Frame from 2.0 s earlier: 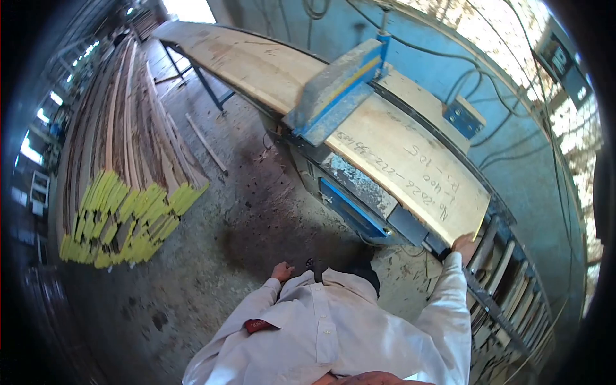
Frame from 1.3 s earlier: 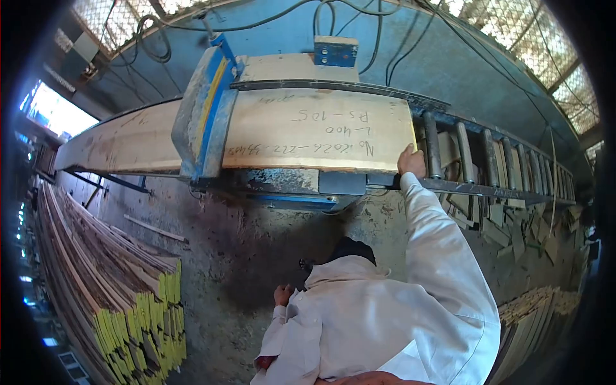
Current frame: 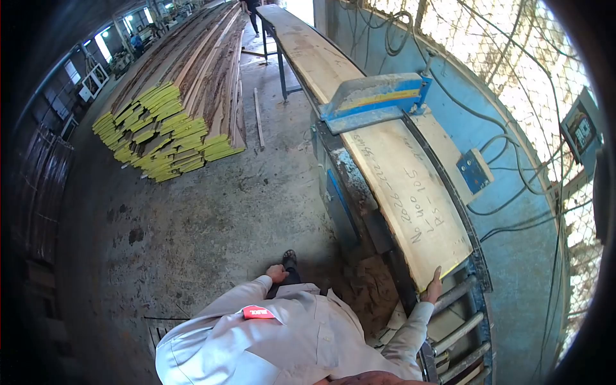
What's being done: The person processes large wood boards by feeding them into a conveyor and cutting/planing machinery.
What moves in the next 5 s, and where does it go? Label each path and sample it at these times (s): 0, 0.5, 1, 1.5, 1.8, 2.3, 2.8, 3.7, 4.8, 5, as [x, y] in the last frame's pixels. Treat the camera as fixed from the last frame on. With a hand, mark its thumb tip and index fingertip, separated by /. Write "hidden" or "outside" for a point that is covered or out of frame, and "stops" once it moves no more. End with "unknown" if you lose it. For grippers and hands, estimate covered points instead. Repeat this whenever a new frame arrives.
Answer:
short wood board with handwriting: [412, 197] [414, 218] [432, 282] [443, 317] [447, 312] [456, 331] [458, 343] [465, 364] stops
left hand: [290, 274]/[285, 273] [299, 271]/[294, 272] [356, 245]/[353, 239] [384, 266]/[385, 256] [393, 283]/[396, 276] [401, 306]/[410, 290] [358, 236]/[358, 238] [368, 228]/[365, 229] [365, 181]/[366, 184] [370, 182]/[370, 183]
right hand: [440, 267]/[432, 270] [449, 298]/[441, 296] [464, 367]/[455, 371] [439, 375]/[438, 381] [424, 349]/[430, 363] [445, 356]/[449, 370] [446, 369]/[450, 381] [446, 369]/[448, 384] [441, 292]/[446, 298] [443, 290]/[446, 301]

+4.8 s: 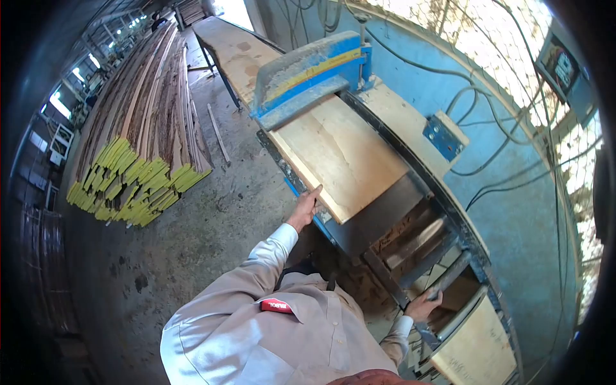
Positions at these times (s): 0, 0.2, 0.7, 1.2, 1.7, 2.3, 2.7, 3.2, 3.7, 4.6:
long live-edge wood plank: [241, 58] [238, 57] [242, 69] [242, 71] [254, 70] [287, 74] [325, 78] [323, 62] [315, 59] [310, 70]
left hand: [320, 187]/[323, 188] [324, 186]/[327, 186] [309, 205]/[313, 202] [315, 226]/[319, 221] [368, 278]/[372, 277] [379, 292]/[381, 291] [377, 291]/[380, 291] [389, 274]/[391, 276] [384, 261]/[384, 265] [387, 263]/[387, 264]
right hand: [432, 288]/[441, 291] [434, 287]/[441, 295] [434, 287]/[440, 296] [434, 287]/[440, 295] [435, 291]/[441, 295] [431, 292]/[437, 288] [438, 270]/[439, 272] [447, 252]/[440, 257] [441, 243]/[436, 244] [417, 272]/[424, 265]

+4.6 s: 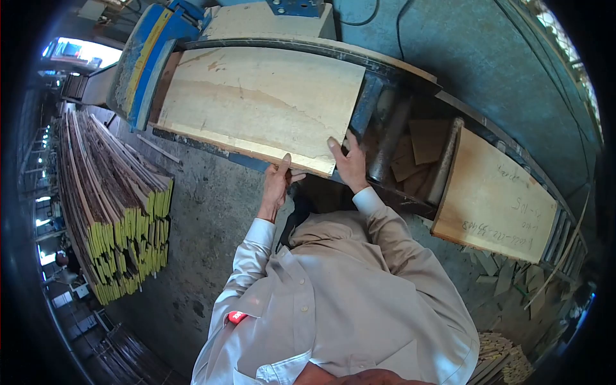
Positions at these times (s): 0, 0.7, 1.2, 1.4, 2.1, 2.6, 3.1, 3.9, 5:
long live-edge wood plank: [101, 87] [104, 87] [89, 124] [86, 131] [103, 136] [93, 136] stops
left hand: [287, 155]/[296, 155] [288, 156]/[297, 156] [286, 157]/[297, 160] [284, 176]/[293, 179] [265, 260]/[265, 263] [263, 244]/[262, 247] [265, 245]/[264, 247] [263, 251]/[262, 253] [261, 250]/[261, 252]
right hand: [331, 144]/[345, 131] [329, 157]/[341, 157] [314, 169]/[339, 144] [316, 167]/[342, 142] [315, 163]/[341, 142] [316, 163]/[347, 141] [315, 165]/[348, 143] [316, 163]/[343, 144] [315, 163]/[339, 144]

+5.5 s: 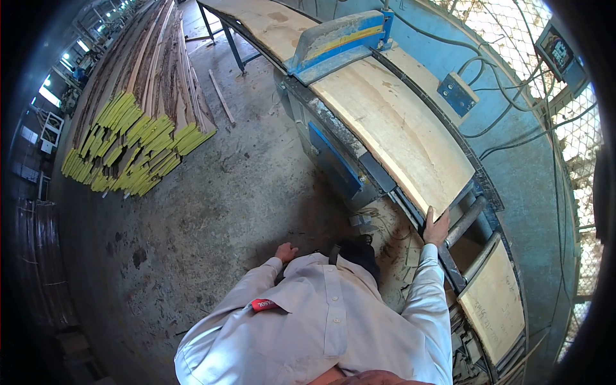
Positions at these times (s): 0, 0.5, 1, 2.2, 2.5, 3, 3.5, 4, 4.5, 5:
long live-edge wood plank: [269, 24] [268, 27] [267, 21] [274, 1] stops
short plain wood board with bark edge: hidden hidden hidden [420, 139] [397, 130] [399, 125] [410, 122] [398, 111] [401, 94] [403, 105]
left hand: [299, 248]/[291, 249] [298, 249]/[291, 248] [297, 250]/[290, 250] [310, 246]/[302, 243] [313, 239]/[305, 238] [313, 224]/[307, 231] [382, 135]/[378, 131] [380, 116]/[377, 100] [376, 89]/[373, 80] [375, 96]/[373, 90]
right hand: [431, 209]/[449, 208] [431, 208]/[448, 208] [430, 208]/[447, 206] [433, 210]/[448, 208] [432, 206]/[450, 203] [447, 196]/[441, 196] [445, 194]/[441, 195] [448, 185]/[446, 194] [476, 169]/[479, 189] [460, 196]/[460, 206]

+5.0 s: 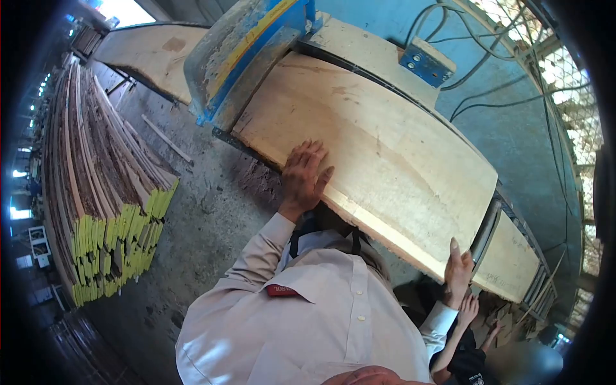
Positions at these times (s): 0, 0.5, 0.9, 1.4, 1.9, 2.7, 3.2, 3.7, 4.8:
short plain wood board with bark edge: [371, 154] [356, 159] [354, 164] [344, 163] [360, 194] [336, 233] [323, 238] [311, 212] [300, 222]
left hand: [331, 169]/[325, 150] [319, 180]/[319, 163] [321, 185]/[321, 170] [323, 195]/[322, 177] [326, 206]/[326, 187] [290, 225]/[296, 210] [266, 211]/[268, 195] [261, 182]/[267, 172] [244, 195]/[257, 200]
right hand: [454, 245]/[455, 255] [436, 261]/[436, 260] [416, 263]/[418, 261] [402, 266]/[404, 263] [382, 276]/[381, 277] [328, 306]/[330, 306] [316, 313]/[320, 311] [319, 307]/[321, 303] [350, 346]/[352, 339]

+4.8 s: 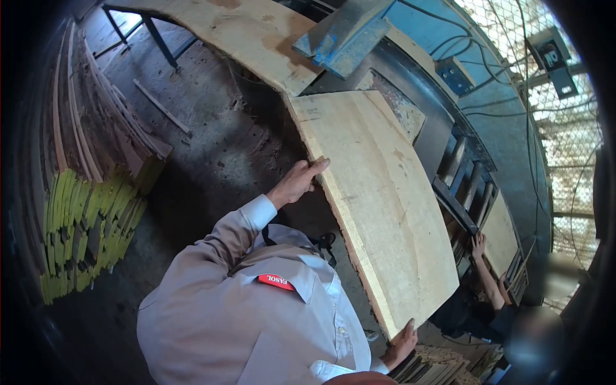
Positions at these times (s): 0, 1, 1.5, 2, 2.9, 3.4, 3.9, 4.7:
short plain wood board with bark edge: [380, 197] [447, 192] [497, 163] [489, 167] [476, 135] [466, 147] [478, 148] [411, 222]
left hand: [325, 161]/[324, 172] [359, 112]/[367, 114] [369, 88]/[374, 89] [377, 101]/[366, 110] [388, 46]/[371, 61] [389, 33]/[378, 54] [368, 18]/[359, 43] [464, 153]/[424, 145]
right hand: [415, 321]/[408, 316] [504, 333]/[512, 320] [572, 283]/[573, 261] [560, 298]/[566, 259] unknown

